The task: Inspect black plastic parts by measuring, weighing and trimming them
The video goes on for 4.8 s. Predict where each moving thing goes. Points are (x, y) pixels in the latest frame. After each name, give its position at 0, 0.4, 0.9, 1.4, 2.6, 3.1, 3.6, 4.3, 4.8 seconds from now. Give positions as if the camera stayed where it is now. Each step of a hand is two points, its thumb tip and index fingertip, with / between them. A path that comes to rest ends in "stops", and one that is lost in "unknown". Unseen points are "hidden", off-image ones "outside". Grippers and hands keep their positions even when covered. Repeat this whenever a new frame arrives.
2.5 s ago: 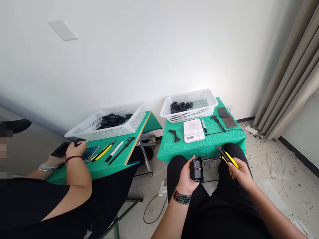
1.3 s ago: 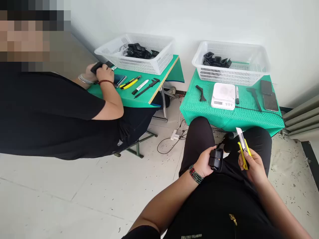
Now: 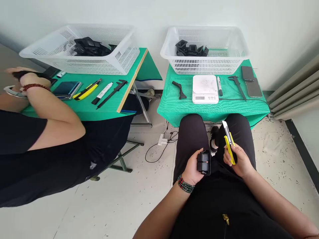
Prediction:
black boxy plastic part: (203, 163) (206, 160) (200, 128) (194, 64) (203, 81) (204, 82) (206, 81) (203, 81) (202, 82)
yellow and black utility knife: (229, 141) (233, 142) (224, 127) (247, 49) (227, 73) (225, 75) (227, 76) (224, 77) (224, 77)
left hand: (203, 149)/(203, 154) (206, 148)/(205, 153) (201, 119)/(202, 120) (189, 51)/(191, 50) (196, 70)/(201, 72) (198, 72)/(203, 73) (201, 69)/(206, 73) (198, 70)/(203, 73) (197, 70)/(202, 73)
right hand: (231, 144)/(226, 148) (234, 144)/(229, 148) (229, 128)/(221, 133) (247, 54)/(247, 42) (229, 68)/(222, 69) (222, 72)/(218, 68) (218, 72)/(217, 71) (215, 76)/(214, 74) (215, 76)/(214, 74)

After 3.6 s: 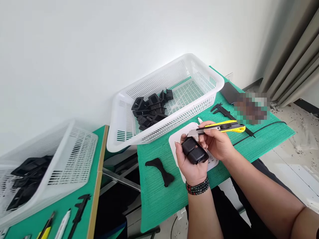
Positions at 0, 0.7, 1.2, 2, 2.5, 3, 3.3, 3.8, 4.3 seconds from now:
black boxy plastic part: (194, 151) (190, 152) (189, 155) (195, 156) (192, 156) stops
right hand: (204, 131)/(201, 127) (203, 137)/(199, 135) (202, 136)/(199, 133) (205, 135)/(201, 132) (205, 138)/(200, 135) stops

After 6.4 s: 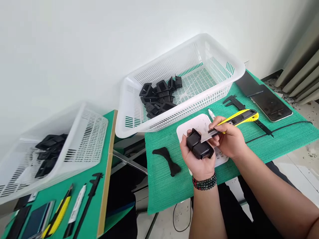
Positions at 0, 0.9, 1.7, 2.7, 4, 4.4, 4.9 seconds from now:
black boxy plastic part: (199, 145) (198, 151) (191, 147) (197, 157) (197, 140) (219, 138) (218, 139)
yellow and black utility knife: (232, 122) (227, 125) (227, 126) (228, 135) (246, 134) (260, 132) (252, 133)
left hand: (184, 134)/(192, 133) (182, 139)/(189, 138) (171, 138)/(178, 136) (182, 142)/(189, 142) (190, 140)/(183, 135) (217, 137)/(203, 127) (217, 137)/(207, 127)
right hand: (215, 128)/(214, 129) (214, 134)/(212, 135) (216, 128)/(214, 130) (207, 135)/(207, 135) (219, 128)/(218, 128) (232, 122)/(230, 122) (224, 124)/(221, 126)

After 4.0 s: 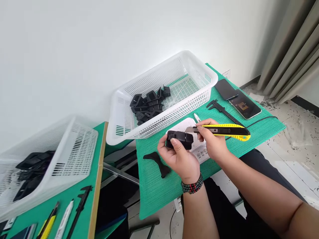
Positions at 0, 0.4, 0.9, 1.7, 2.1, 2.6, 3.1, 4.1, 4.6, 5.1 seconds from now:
black boxy plastic part: (179, 139) (198, 136) (198, 137) (196, 138) (195, 137) (196, 137) (196, 137) (192, 140) (194, 136) (196, 137)
yellow and black utility knife: (220, 131) (230, 128) (224, 129) (219, 124) (221, 126) (222, 124) (219, 123) (220, 121) (217, 122) (217, 121)
left hand: (172, 139)/(168, 136) (195, 135)/(185, 128) (196, 135)/(188, 128) (191, 136)/(186, 131) (191, 135)/(185, 130) (191, 134)/(186, 129) (191, 137)/(186, 132) (186, 144)/(182, 143) (190, 136)/(184, 132) (193, 137)/(186, 132)
right hand: (198, 127)/(198, 128) (207, 121)/(207, 122) (200, 124)/(200, 126) (198, 121)/(196, 124) (201, 121)/(197, 123) (203, 120)/(199, 124) (201, 118)/(196, 122) (202, 117)/(199, 122) (201, 121)/(200, 124) (204, 118)/(200, 123)

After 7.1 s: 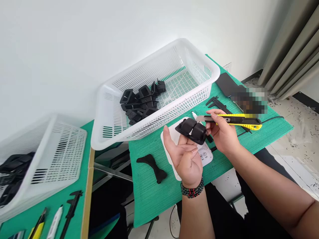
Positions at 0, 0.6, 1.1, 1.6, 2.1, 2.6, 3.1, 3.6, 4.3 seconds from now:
black boxy plastic part: (192, 131) (198, 129) (212, 136) (214, 138) (200, 136) (187, 137) stops
yellow and black utility knife: (231, 120) (236, 112) (234, 116) (232, 117) (236, 113) (234, 113) (247, 110) (238, 114) (228, 118)
left hand: (193, 145)/(168, 124) (201, 151)/(166, 122) (206, 157)/(177, 122) (205, 160)/(180, 121) (194, 150)/(176, 123) (180, 146)/(171, 134) (180, 148)/(173, 138) (176, 151)/(171, 140) (177, 150)/(172, 137)
right hand: (211, 114)/(208, 114) (215, 110)/(213, 114) (206, 123)/(205, 127) (211, 123)/(203, 131) (226, 100)/(209, 113) (219, 103)/(207, 113) (233, 96)/(219, 101) unknown

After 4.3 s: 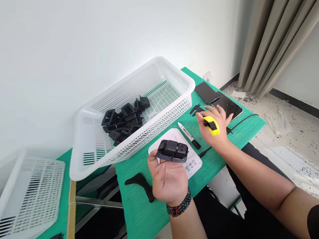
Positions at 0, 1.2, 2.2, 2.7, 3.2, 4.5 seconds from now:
black boxy plastic part: (172, 151) (180, 151) (185, 164) (194, 191) (203, 222) (213, 194)
yellow and black utility knife: (209, 123) (216, 120) (208, 135) (208, 153) (250, 168) (250, 176)
left hand: (162, 164)/(156, 153) (169, 160)/(166, 149) (176, 164)/(168, 157) unknown
right hand: (197, 113)/(197, 120) (194, 115)/(194, 123) (185, 131)/(182, 143) (185, 156)/(181, 157) (224, 164)/(219, 167) (226, 189)/(220, 173)

